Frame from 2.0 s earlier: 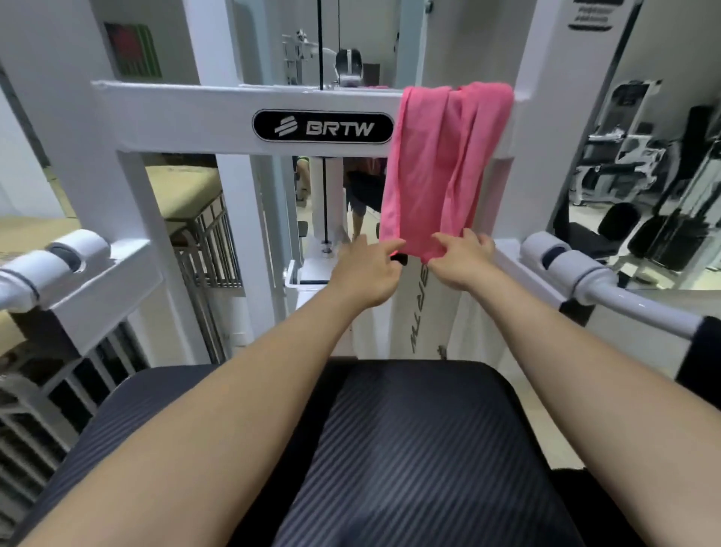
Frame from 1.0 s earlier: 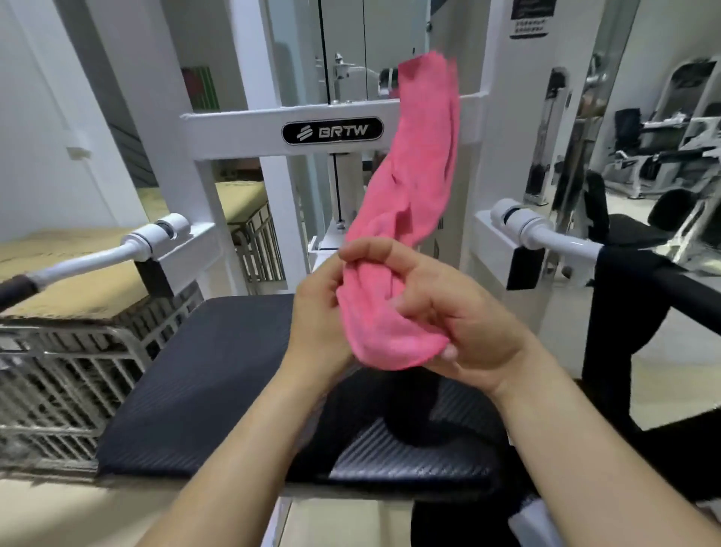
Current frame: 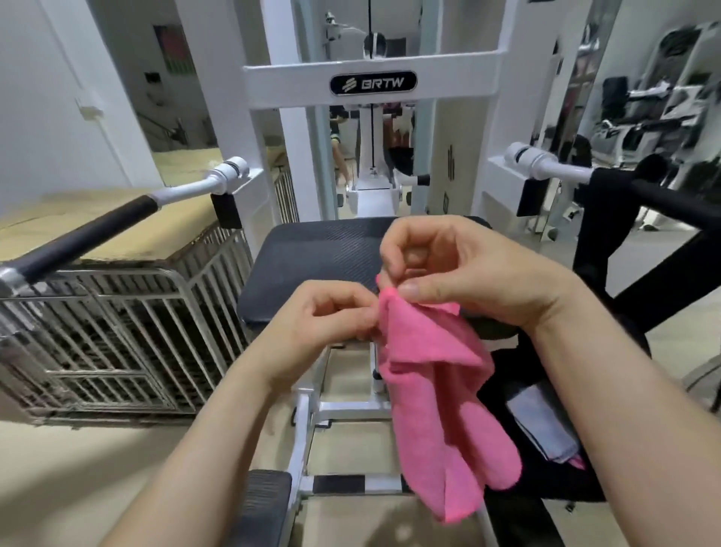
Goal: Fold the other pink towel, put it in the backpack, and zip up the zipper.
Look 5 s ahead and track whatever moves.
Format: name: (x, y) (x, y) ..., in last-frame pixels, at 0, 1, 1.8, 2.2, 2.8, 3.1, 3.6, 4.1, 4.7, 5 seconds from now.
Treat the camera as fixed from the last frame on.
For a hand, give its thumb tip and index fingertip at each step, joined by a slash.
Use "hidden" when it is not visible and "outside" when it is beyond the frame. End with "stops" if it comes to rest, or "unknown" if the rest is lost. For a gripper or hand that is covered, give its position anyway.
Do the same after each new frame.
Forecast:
pink towel: (439, 400) (235, 506) (382, 301) (389, 295) (371, 268) (345, 269) (373, 272) (386, 272) (383, 266) (351, 281)
left hand: (385, 316)/(394, 311) (180, 434)/(165, 438) (258, 218)/(263, 218) (342, 222)/(343, 217) (384, 277)/(383, 250) (402, 283)/(416, 280) (517, 313)/(512, 308) (530, 269)/(517, 281) (380, 241)/(386, 236) (309, 294)/(297, 279)
right hand: (394, 297)/(392, 272) (377, 391)/(404, 385) (450, 204)/(469, 202) (400, 217)/(404, 225) (370, 239)/(372, 243) (452, 255)/(470, 237) (518, 290)/(509, 293) (492, 223)/(497, 210) (408, 181)/(410, 177) (314, 221)/(313, 196)

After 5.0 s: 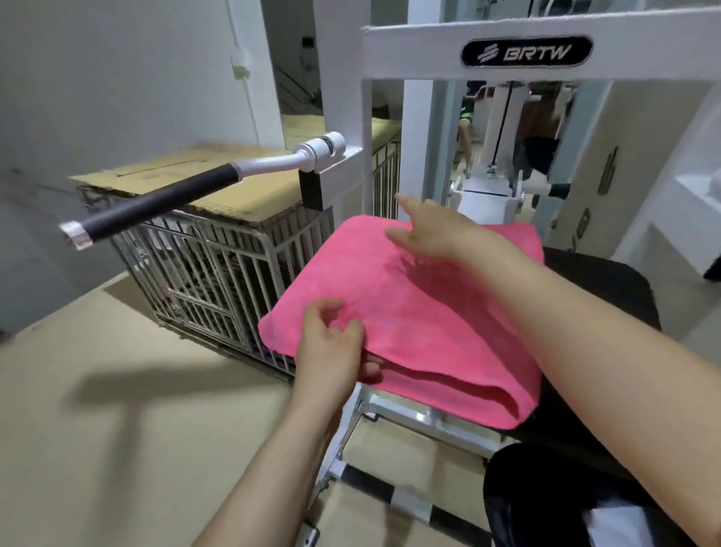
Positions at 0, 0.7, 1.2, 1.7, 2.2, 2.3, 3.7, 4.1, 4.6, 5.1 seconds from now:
pink towel: (411, 316) (410, 290) (391, 274) (385, 283) (393, 279) (394, 279) outside (414, 521) (406, 390) (408, 332)
left hand: (353, 322)/(345, 298) (275, 322)/(278, 332) (298, 293)/(304, 264) (295, 267)/(307, 256) (316, 273)/(326, 249) (319, 273)/(324, 254) (77, 175)/(75, 215) (306, 276)/(307, 277) (312, 254)/(303, 268) (338, 228)/(326, 232)
right hand: (388, 229)/(398, 196) (352, 297)/(375, 320) (338, 258)/(326, 271) (303, 248)/(301, 246) (310, 263)/(302, 253) (309, 264)/(302, 256) unknown

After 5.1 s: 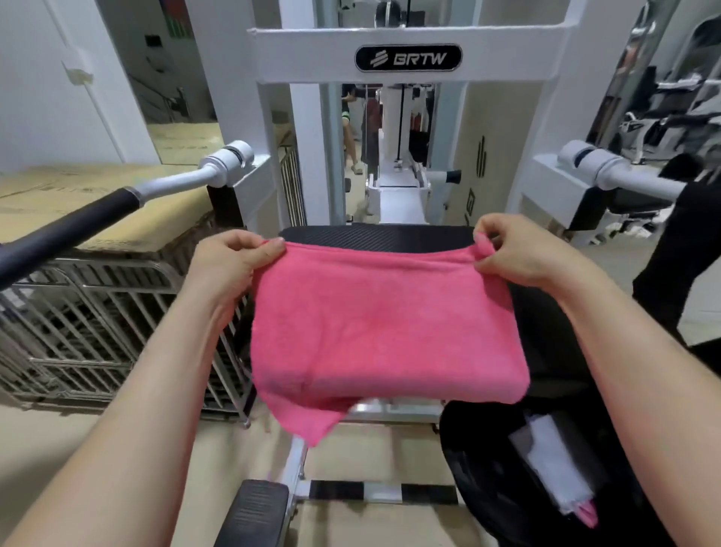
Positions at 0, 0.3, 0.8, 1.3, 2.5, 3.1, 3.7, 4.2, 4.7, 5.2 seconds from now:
pink towel: (383, 327) (385, 335) (382, 299) (361, 277) (400, 290) (405, 317) (396, 315) (403, 322) (403, 295) (378, 280)
left hand: (289, 240)/(276, 247) (291, 210)/(292, 216) (297, 194)/(288, 199) (404, 351)/(391, 333) (297, 377)/(304, 349) (270, 423)/(304, 405) (418, 419)/(424, 347) (370, 395)/(402, 356) (295, 306)/(307, 296) (286, 238)/(284, 244)
right hand: (484, 264)/(487, 252) (485, 208)/(467, 202) (445, 204)/(448, 177) (452, 363)/(434, 321) (523, 338)/(505, 334) (558, 376)/(541, 374) (459, 389)/(431, 361) (520, 370)/(492, 366) (497, 259)/(489, 254) (454, 223)/(448, 224)

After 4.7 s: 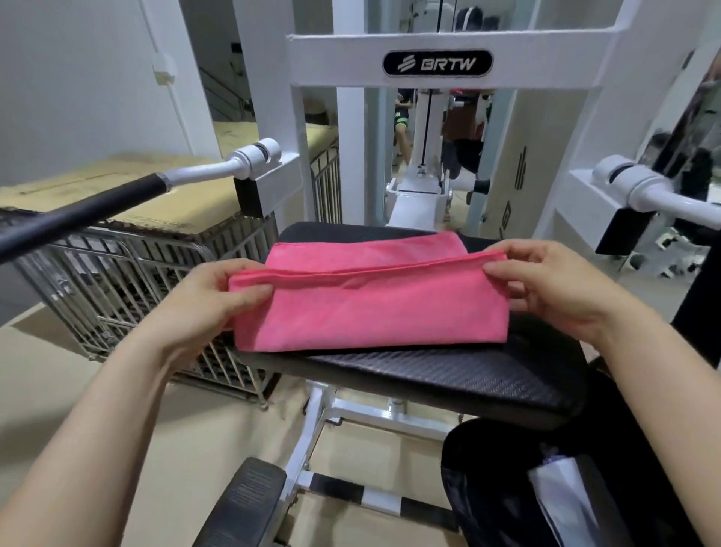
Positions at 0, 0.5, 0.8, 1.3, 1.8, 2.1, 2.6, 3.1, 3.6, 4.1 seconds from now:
pink towel: (374, 295) (370, 280) (367, 278) (376, 281) (324, 282) (324, 285) (319, 280) (299, 347) (301, 295) (297, 286)
left hand: (270, 292)/(282, 284) (286, 230)/(286, 236) (290, 226)/(281, 238) (295, 246)/(307, 238) (283, 305)/(268, 269) (268, 359)/(281, 310) (263, 338)/(287, 314) (288, 447)/(284, 419) (266, 252)/(267, 257) (283, 292)/(261, 229)
right hand: (480, 271)/(471, 265) (456, 231)/(451, 232) (452, 232)/(453, 236) (450, 245)/(462, 245) (304, 198)/(297, 163) (277, 278)/(280, 247) (328, 376)/(320, 320) (362, 426)/(345, 410) (327, 249)/(331, 256) (334, 246)/(334, 245)

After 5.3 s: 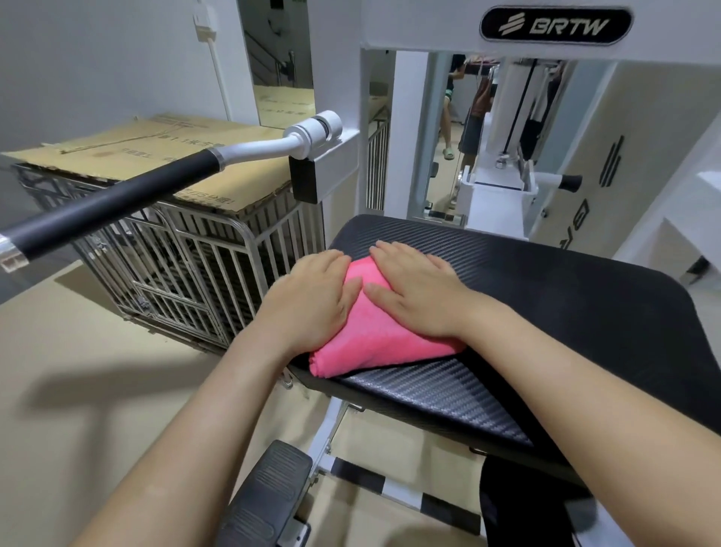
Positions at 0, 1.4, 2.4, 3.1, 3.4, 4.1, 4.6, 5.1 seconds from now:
pink towel: (374, 325) (463, 340) outside (576, 528) (549, 520) outside outside outside
black backpack: (546, 502) (546, 502) outside outside outside outside outside outside
left hand: (360, 279)/(349, 262) (463, 323)/(439, 310) outside/(555, 539) outside outside outside outside outside
right hand: (368, 283)/(371, 244) (574, 385)/(601, 334) outside outside outside outside outside outside

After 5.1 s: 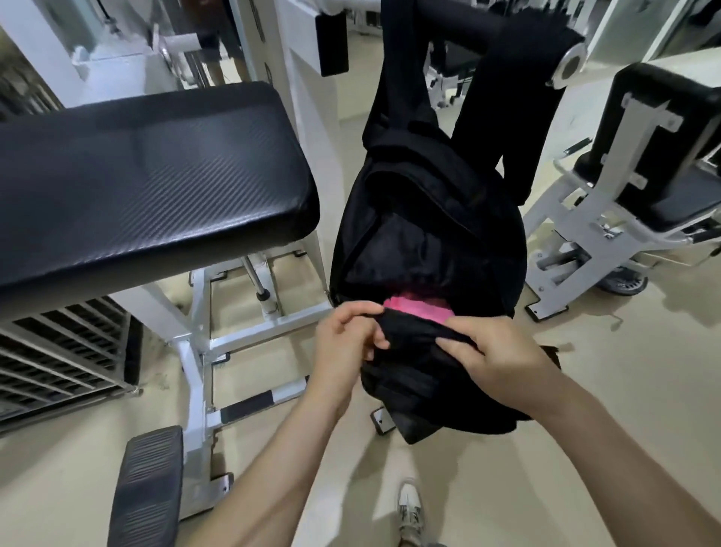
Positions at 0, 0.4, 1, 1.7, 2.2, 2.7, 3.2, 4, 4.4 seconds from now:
black backpack: (434, 282) (447, 269) (418, 261) (438, 298) (432, 296) (428, 282) (425, 258) (461, 245) (481, 250)
left hand: (370, 331)/(383, 312) (355, 284)/(358, 301) (331, 286)/(326, 310) (351, 280)/(335, 309) (340, 325)/(341, 319) (310, 307)/(319, 291) (382, 251)/(374, 224) (464, 249)/(458, 221) (483, 213)/(481, 216)
right hand: (440, 333)/(443, 349) (423, 290)/(446, 312) (468, 264)/(465, 273) (355, 296)/(366, 303) (332, 304)/(348, 306) (382, 263)/(405, 270) (370, 204)/(396, 221) (464, 221)/(491, 237) (508, 210)/(524, 234)

